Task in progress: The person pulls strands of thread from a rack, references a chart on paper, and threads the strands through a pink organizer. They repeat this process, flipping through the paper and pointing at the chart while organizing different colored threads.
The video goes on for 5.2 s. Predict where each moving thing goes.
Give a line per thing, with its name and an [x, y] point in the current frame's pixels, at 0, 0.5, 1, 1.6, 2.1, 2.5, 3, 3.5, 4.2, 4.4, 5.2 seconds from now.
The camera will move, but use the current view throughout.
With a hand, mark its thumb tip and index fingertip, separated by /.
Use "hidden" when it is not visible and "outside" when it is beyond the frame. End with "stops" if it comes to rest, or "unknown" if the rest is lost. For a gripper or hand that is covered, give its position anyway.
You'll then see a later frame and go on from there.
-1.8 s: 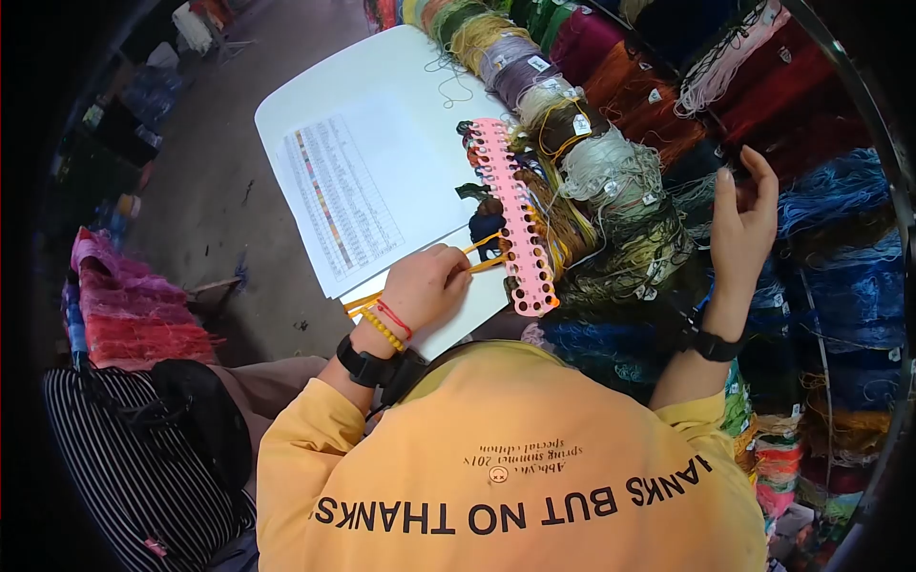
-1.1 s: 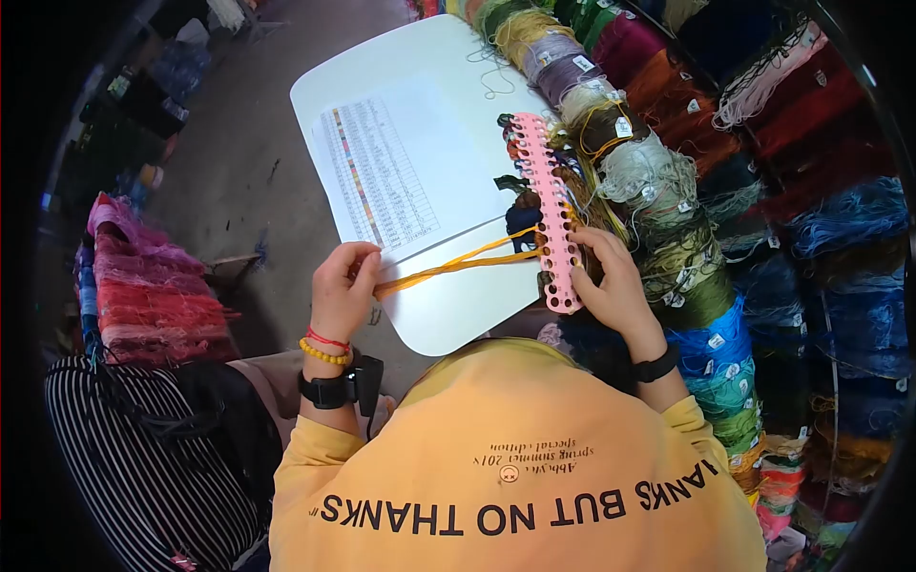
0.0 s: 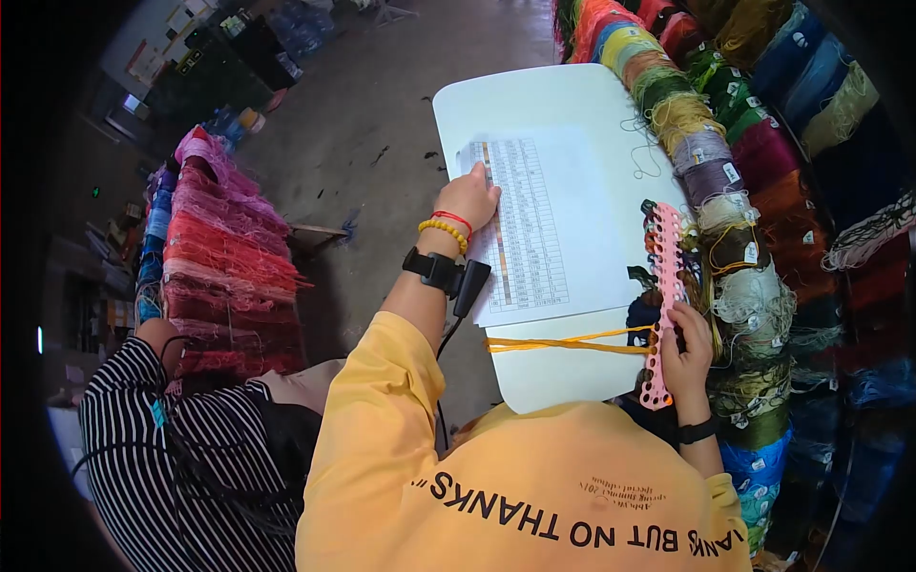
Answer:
pink thread organizer: [668, 303] [667, 304] [665, 304] [673, 329] stops
left hand: [493, 190]/[479, 167] [496, 186]/[493, 163] [497, 185]/[494, 162] [651, 295]/[657, 275] [716, 559]/[722, 553] [705, 569]/[709, 560] [700, 565]/[700, 560] outside/[698, 568] outside/[714, 568] outside outside

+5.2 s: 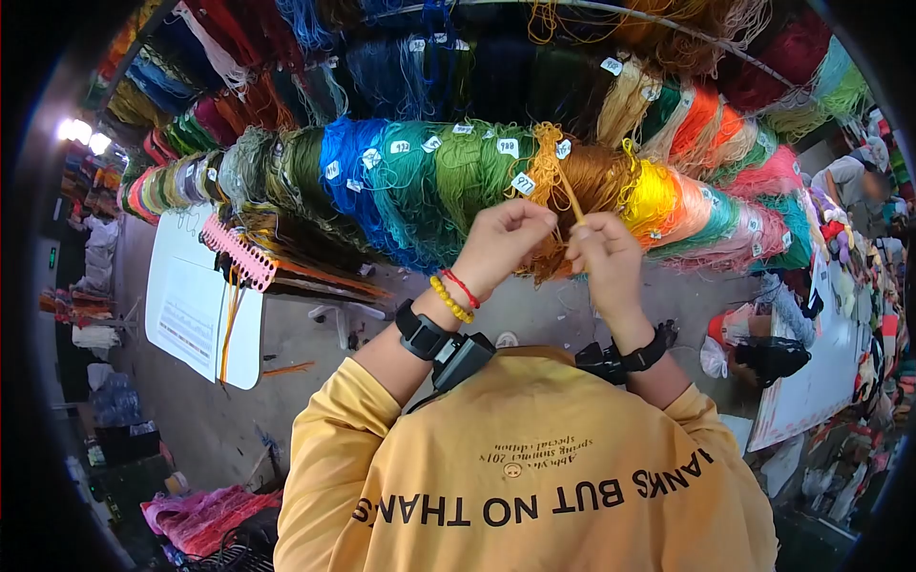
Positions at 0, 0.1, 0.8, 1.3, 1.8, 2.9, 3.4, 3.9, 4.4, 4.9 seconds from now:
golden orange thread strands: [571, 199] [555, 216] [564, 204] [541, 206] [561, 189] [596, 199] [636, 343] [626, 321] [606, 284] [560, 207]
left hand: [548, 219]/[551, 224] [552, 219]/[556, 223] [538, 214]/[541, 218] [536, 225]/[543, 230] [539, 194]/[533, 182] [565, 202]/[556, 143] [567, 201]/[558, 146] [541, 179]/[552, 135] [515, 174]/[536, 139] [514, 173]/[535, 140]
right hand: [572, 231]/[570, 232] [551, 245]/[552, 247] [599, 209]/[604, 201] [540, 215]/[537, 212] [563, 204]/[554, 210] [619, 241]/[607, 254] [690, 418]/[689, 423] [668, 289]/[662, 293] [530, 202]/[545, 203] [558, 211]/[557, 212]

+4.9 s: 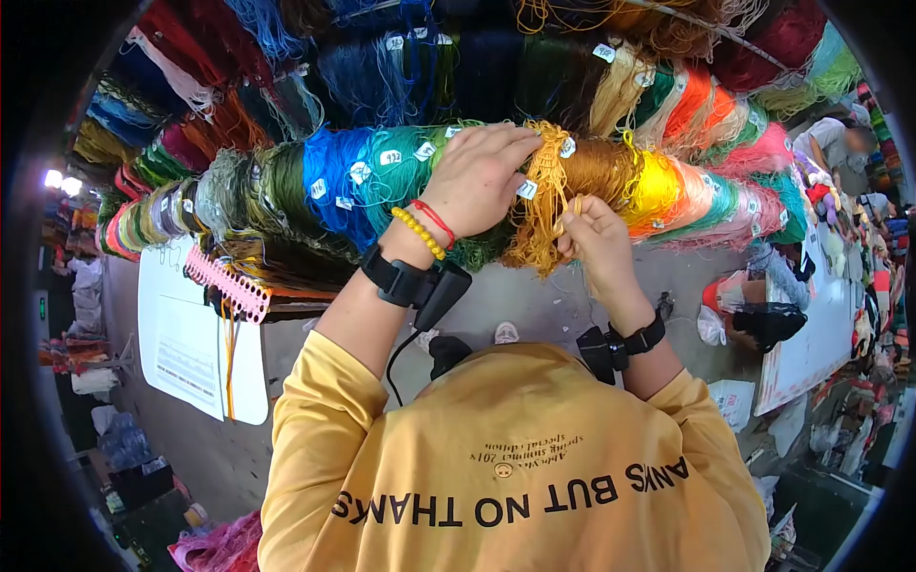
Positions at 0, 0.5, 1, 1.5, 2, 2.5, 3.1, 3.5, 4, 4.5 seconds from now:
golden orange thread strands: [565, 207] [561, 217] [564, 230] [565, 232] [563, 223] [568, 205] [581, 186] [590, 247] [599, 319] hidden
left hand: [517, 176]/[537, 140] [517, 174]/[531, 151] [557, 231]/[556, 235] [558, 233]/[556, 237] [556, 231]/[556, 234] [538, 234]/[536, 235] [577, 184]/[585, 127] [583, 178]/[561, 137] [585, 178]/[568, 134] [572, 204]/[598, 147]
right hand: [564, 211]/[563, 212] [559, 228]/[554, 229] [560, 245]/[555, 246] [559, 248]/[556, 250] [558, 233]/[553, 231] [581, 216]/[573, 218] [586, 193]/[579, 209] [614, 294]/[610, 304] [653, 412]/[656, 417] [638, 349]/[640, 352]

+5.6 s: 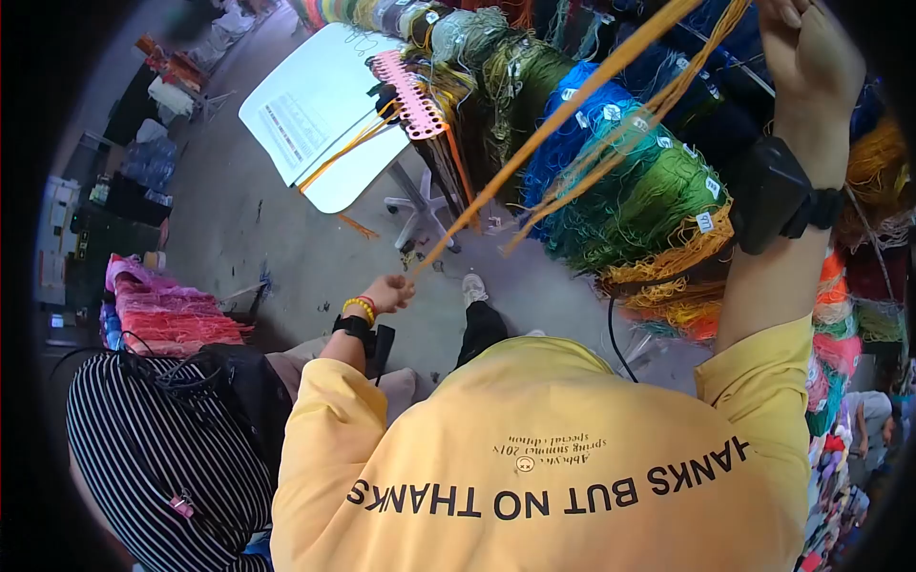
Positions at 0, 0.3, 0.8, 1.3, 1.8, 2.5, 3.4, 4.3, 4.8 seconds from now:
golden orange thread strands: [572, 107] [492, 177] [481, 192] [466, 180] [423, 124] [419, 118] [423, 131] [401, 132] [310, 180]
left hand: [414, 285]/[413, 286] [446, 203]/[447, 164] [477, 180]/[477, 197] [448, 157]/[452, 176] [392, 121]/[400, 125] [406, 109]/[411, 111] [387, 128]/[390, 134] [364, 119]/[385, 124] [205, 210]/[211, 218]

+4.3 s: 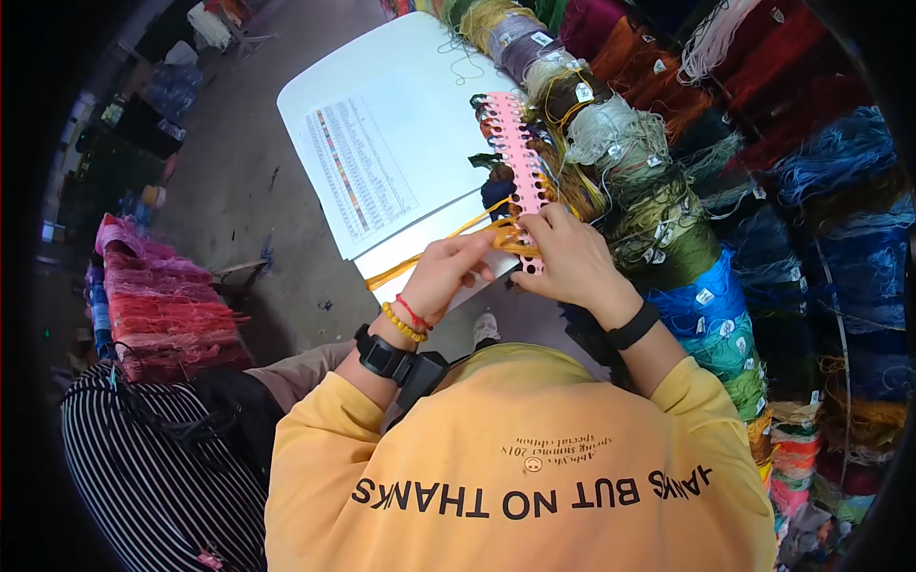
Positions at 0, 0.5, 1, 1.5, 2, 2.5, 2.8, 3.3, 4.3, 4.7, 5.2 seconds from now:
pink thread organizer: [520, 177] [518, 177] [528, 184] [539, 184] [545, 187] [549, 189] [549, 190] [559, 188] stops
golden orange thread strands: [507, 240] [375, 257] [449, 251] [437, 258] stops
left hand: [481, 236]/[500, 241] [227, 268]/[236, 283] [377, 253]/[375, 246] [332, 201]/[325, 189] [330, 158]/[321, 157] [335, 152]/[328, 135] stops
right hand: [525, 270]/[531, 224] [530, 271]/[529, 221] [562, 284]/[562, 224] [548, 254]/[551, 215] [539, 238]/[542, 208] [538, 235]/[542, 207] [539, 231]/[541, 206] [482, 95]/[479, 76] outside stops

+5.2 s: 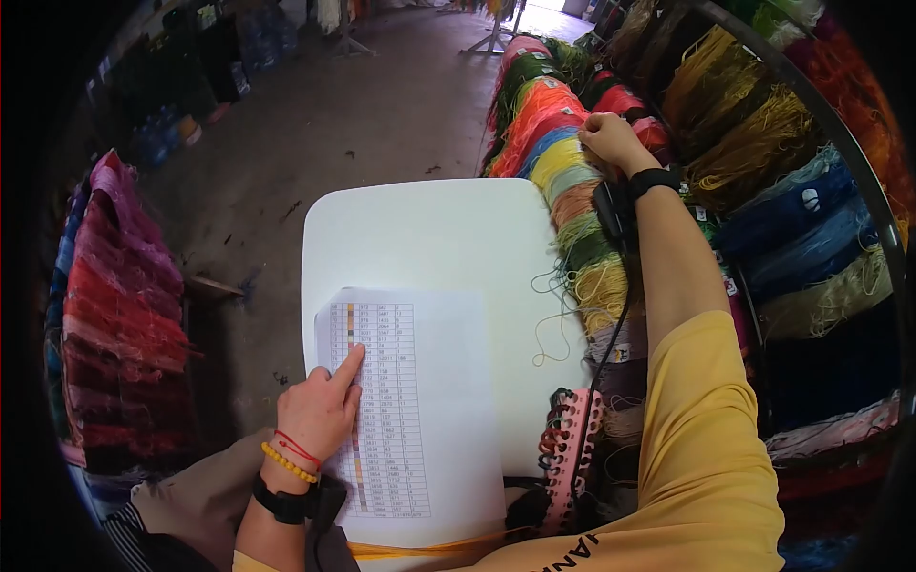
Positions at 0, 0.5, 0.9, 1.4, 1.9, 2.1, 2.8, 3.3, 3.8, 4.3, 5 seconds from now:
pink thread organizer: [574, 459] [574, 459] [574, 459] [574, 459] [559, 449] [552, 441] [549, 426] [552, 424] [546, 426] [551, 438] [554, 427]
pale green thread strands: hidden hidden [603, 176] [789, 310] outside hidden outside outside outside outside [389, 528]
left hand: [355, 391]/[359, 350] [355, 392]/[358, 350] [354, 393]/[356, 353] [350, 404]/[347, 368] outside/[501, 568] outside outside outside/[534, 568] outside outside [231, 486]/[219, 471]
right hand: [582, 133]/[585, 133] [586, 113]/[586, 118] [610, 181]/[612, 179] [873, 328]/[872, 293] unknown

